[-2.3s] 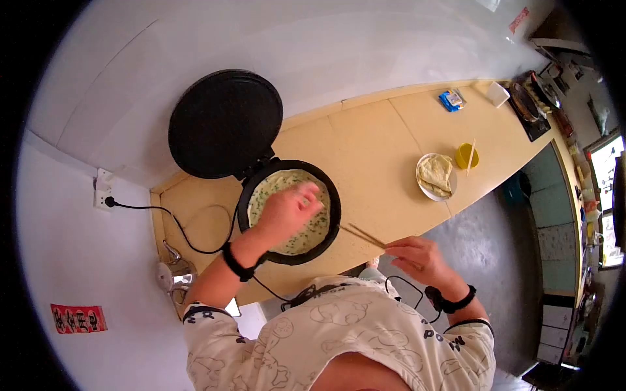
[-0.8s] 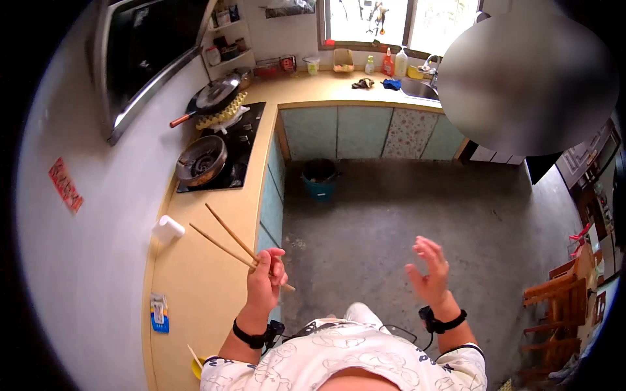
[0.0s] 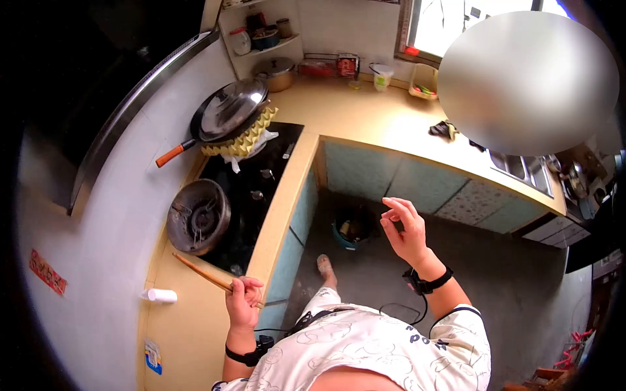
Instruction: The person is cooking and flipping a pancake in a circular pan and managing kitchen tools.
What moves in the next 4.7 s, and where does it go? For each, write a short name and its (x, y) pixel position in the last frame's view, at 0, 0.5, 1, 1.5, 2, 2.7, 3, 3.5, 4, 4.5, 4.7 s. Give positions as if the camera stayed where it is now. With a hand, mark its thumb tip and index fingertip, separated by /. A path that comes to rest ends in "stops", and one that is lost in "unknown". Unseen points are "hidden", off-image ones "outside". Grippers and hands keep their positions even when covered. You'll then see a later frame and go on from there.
pair of wooden chopsticks: (213, 278) (243, 154) (248, 155) (294, 127) (287, 159) (282, 108) (283, 102) (284, 96) (288, 112) (261, 252) (278, 339)
round oil pot with dark interior: (277, 78) (277, 78) (277, 78) (277, 78) (277, 78) (299, 84) (297, 95) (303, 94) (319, 109) (279, 215) (272, 296)
silver pot lid with black knob: (274, 66) (274, 66) (274, 66) (274, 66) (275, 71) (299, 79) (335, 74) (363, 105) (365, 115) (354, 111) (354, 111)
metal ladle: hidden hidden hidden hidden hidden hidden hidden (307, 91) (317, 102) (275, 209) (269, 302)
left hand: (230, 275)/(256, 285) (259, 154)/(277, 169) (261, 152)/(270, 163) (305, 134)/(307, 134) (306, 166)/(300, 161) (292, 109)/(297, 113) (292, 103)/(295, 111) (292, 102)/(296, 107) (297, 117)/(300, 125) (283, 254)/(294, 261) (303, 336)/(308, 338)
right hand: (385, 216)/(389, 198) (367, 140)/(368, 128) (322, 95)/(321, 88) (278, 68)/(277, 64) (271, 61)/(270, 58) (302, 76)/(300, 72) (342, 70)/(340, 64) (365, 101)/(365, 96) (364, 113)/(364, 105) (306, 173)/(293, 172) (293, 273)/(274, 283)

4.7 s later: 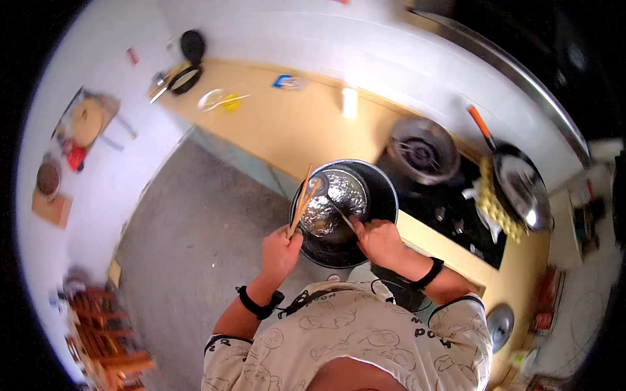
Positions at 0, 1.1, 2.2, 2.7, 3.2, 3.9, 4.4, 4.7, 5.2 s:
pair of wooden chopsticks: (299, 207) (145, 175) (126, 126) (135, 110) (135, 106) (130, 109) (131, 106) (133, 105) (134, 101)
round oil pot with dark interior: (343, 213) (165, 160) (143, 115) (150, 103) (150, 103) (145, 104) (146, 102) stops
metal ladle: (338, 209) (178, 154) (141, 102) (151, 86) (162, 75) (166, 80) (165, 82) (169, 81) (174, 77)
left hand: (297, 232)/(294, 235) (149, 182)/(152, 190) (129, 127)/(132, 131) (137, 111)/(138, 114) (137, 109)/(138, 112) (133, 111)/(134, 114) (134, 109)/(135, 111) (135, 108)/(137, 110) (136, 104)/(137, 107)
right hand: (362, 238)/(356, 218) (186, 152)/(186, 151) (153, 88)/(152, 93) (161, 74)/(160, 78) (168, 67)/(167, 70) (169, 77)/(171, 79) (164, 80)/(165, 80) (166, 81)/(166, 79) (169, 79)/(168, 77)

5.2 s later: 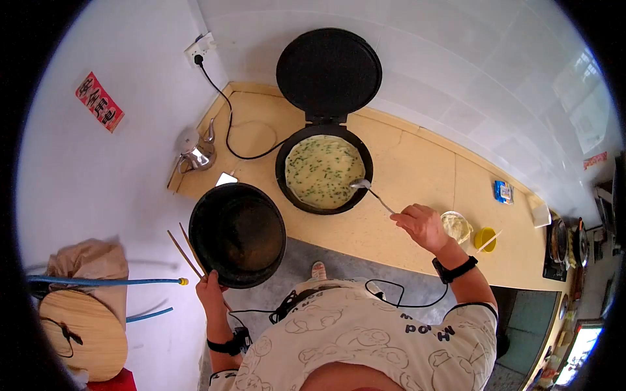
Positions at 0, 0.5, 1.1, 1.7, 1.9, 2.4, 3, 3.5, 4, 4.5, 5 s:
pair of wooden chopsticks: (191, 255) (194, 248) (215, 245) (213, 247) (212, 246) (206, 250) (196, 249) (201, 257) (204, 258) (213, 249) (271, 263)
round oil pot with dark interior: (237, 236) (243, 232) (263, 228) (262, 232) (262, 233) (253, 234) (243, 233) (249, 238) (253, 240) (263, 238) (326, 265)
metal ladle: (377, 197) (387, 183) (298, 235) (304, 251) (300, 245) (303, 226) (381, 175) (380, 173) (386, 166) (389, 164) (382, 278)
left hand: (212, 268)/(219, 272) (214, 263)/(222, 268) (226, 258)/(229, 268) (226, 261)/(228, 275) (226, 262)/(230, 274) (224, 263)/(229, 271) (216, 264)/(223, 271) (223, 269)/(228, 275) (226, 271)/(233, 279) (231, 265)/(236, 275) (280, 281)/(277, 291)
right hand: (401, 222)/(397, 216) (417, 203)/(414, 197) (355, 226)/(347, 226) (323, 239)/(317, 242) (328, 225)/(320, 233) (358, 198)/(346, 206) (427, 165)/(415, 169) (418, 156)/(409, 162) (416, 156)/(411, 160) (437, 163)/(426, 163) (419, 273)/(405, 271)

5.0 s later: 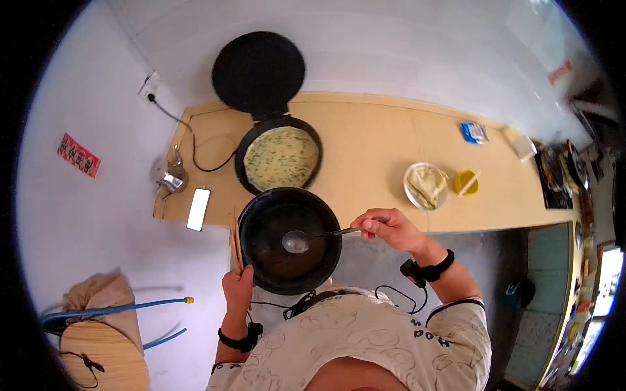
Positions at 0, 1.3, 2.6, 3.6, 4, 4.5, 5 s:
pair of wooden chopsticks: (238, 249) (551, 237) (578, 207) (577, 212) (576, 207) (577, 203) (577, 198)
round oil pot with dark interior: (290, 240) (559, 266) (585, 222) stops
silver pot lid with black knob: hidden (578, 234) (578, 234) (591, 229) (589, 221) (587, 221) (584, 220)
metal ladle: (330, 235) (551, 271) (579, 224) hidden hidden hidden hidden
left hand: (249, 264)/(251, 276) (547, 249)/(544, 252) (578, 212)/(576, 214) (578, 217)/(576, 219) (577, 212)/(574, 214) (578, 210)/(576, 212) (578, 206)/(576, 209)
right hand: (366, 220)/(354, 223) (569, 312)/(569, 311) (581, 238)/(582, 237) (591, 229)/(591, 225) (589, 221)/(588, 218) (586, 222)/(588, 218) (585, 229)/(580, 229)

